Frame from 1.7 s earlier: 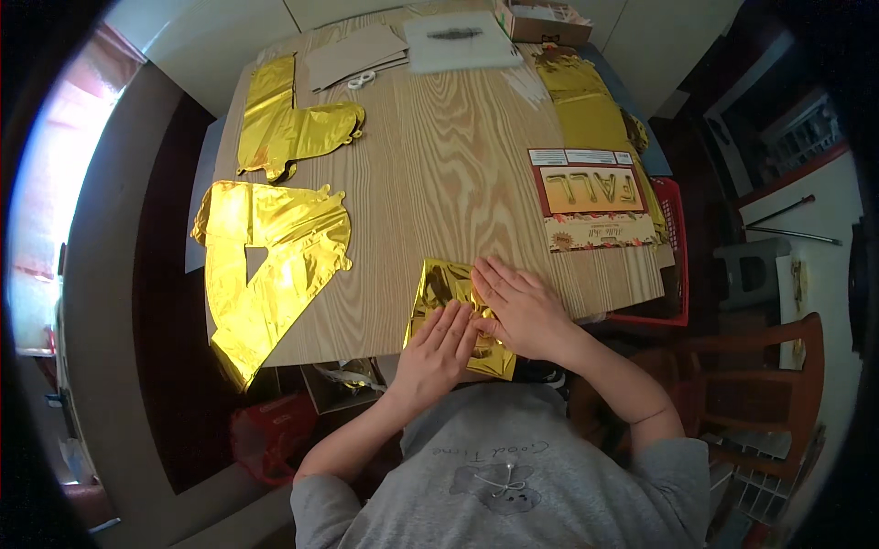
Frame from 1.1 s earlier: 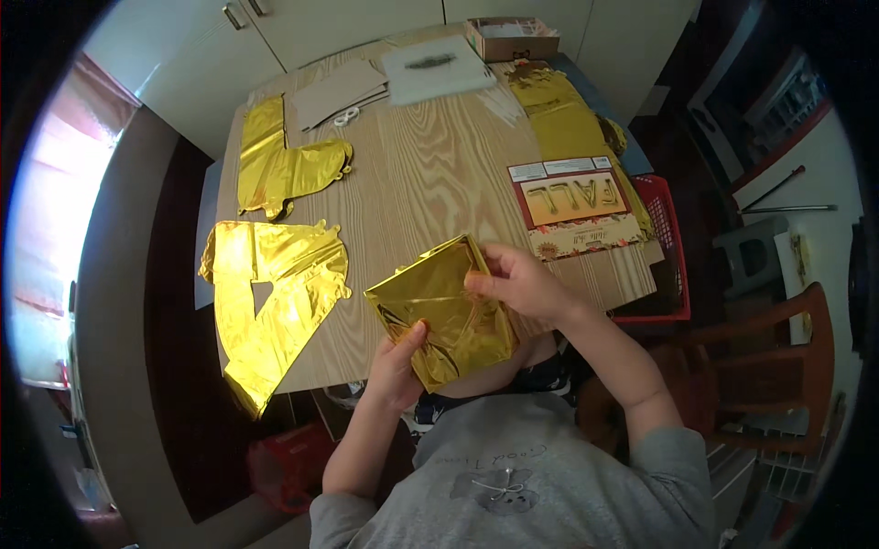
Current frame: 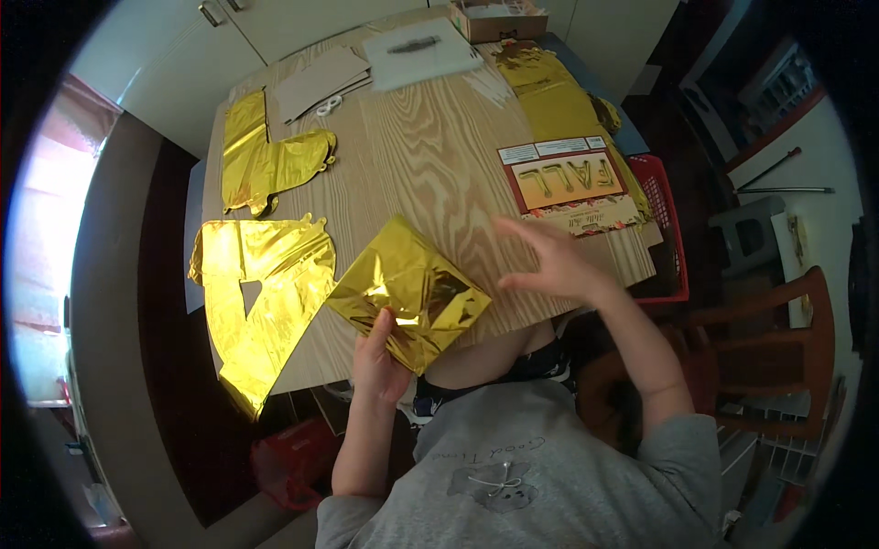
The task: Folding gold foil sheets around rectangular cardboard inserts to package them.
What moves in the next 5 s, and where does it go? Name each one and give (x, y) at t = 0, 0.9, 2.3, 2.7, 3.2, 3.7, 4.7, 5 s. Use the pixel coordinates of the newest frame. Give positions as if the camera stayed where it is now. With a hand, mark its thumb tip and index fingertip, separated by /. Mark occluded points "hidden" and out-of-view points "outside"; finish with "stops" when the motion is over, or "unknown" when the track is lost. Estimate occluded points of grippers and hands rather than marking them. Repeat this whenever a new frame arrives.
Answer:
folded gold foil balloon: (409, 294) (294, 310) (440, 286) (446, 287) (450, 288) (451, 288) (430, 331) (431, 330)
cardboard insert with FALL print: (569, 188) (475, 218) (453, 282) (451, 281) (455, 282) (456, 283) (439, 320) (441, 321)
left hand: (382, 310)/(392, 290) (277, 343)/(284, 323) (401, 301)/(403, 286) (445, 321)/(417, 251) (448, 340)/(414, 252) (446, 349)/(415, 252) (413, 370)/(427, 369) (415, 369)/(427, 369)
right hand: (501, 286)/(502, 221) (520, 128)/(518, 111) unknown

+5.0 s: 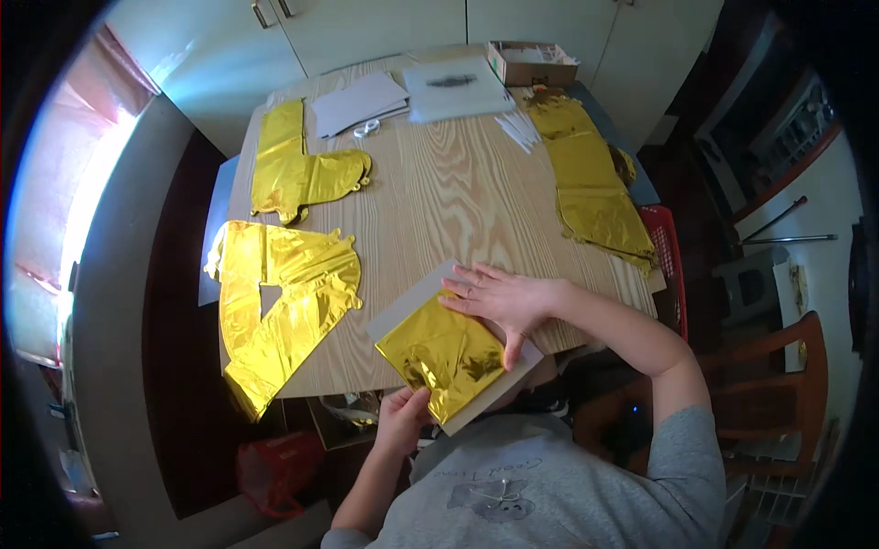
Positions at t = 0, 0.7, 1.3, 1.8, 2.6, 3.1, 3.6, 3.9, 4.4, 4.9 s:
folded gold foil balloon: (442, 354) (436, 365) (430, 369) (428, 358) (435, 365) (425, 344) (431, 341) stops
cardboard insert with FALL print: (453, 346) (444, 357) (439, 360) (438, 350) (444, 357) (435, 338) stops
clear plastic bag with warning text: hidden (460, 107) (467, 190) (488, 223) (488, 232) (491, 241) (483, 249) stops
left hand: (422, 390)/(433, 391) (414, 406)/(424, 406) (411, 409)/(419, 404) (411, 398)/(420, 389) (417, 405)/(426, 396) (410, 383)/(419, 381) (426, 379)/(436, 380) stops
right hand: (505, 365)/(444, 290) (432, 146)/(444, 116) (432, 251)/(426, 219) (471, 270)/(471, 244) (477, 264)/(478, 264) (474, 278)/(475, 276) (462, 292)/(463, 287) (457, 292)/(463, 286) (452, 280)/(455, 271) (435, 276)/(436, 270)

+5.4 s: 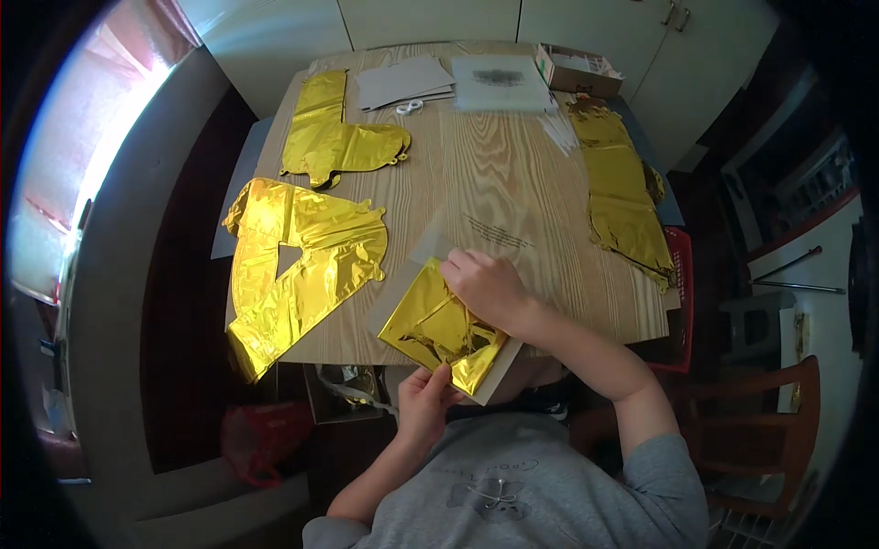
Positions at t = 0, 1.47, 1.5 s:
clear plastic bag with warning text: (488, 248) (450, 307) (450, 308)
left hand: (442, 364)/(453, 362) (437, 384)/(440, 383) (437, 383)/(438, 380)
right hand: (456, 279)/(457, 277) (439, 366)/(442, 358) (440, 367)/(441, 357)

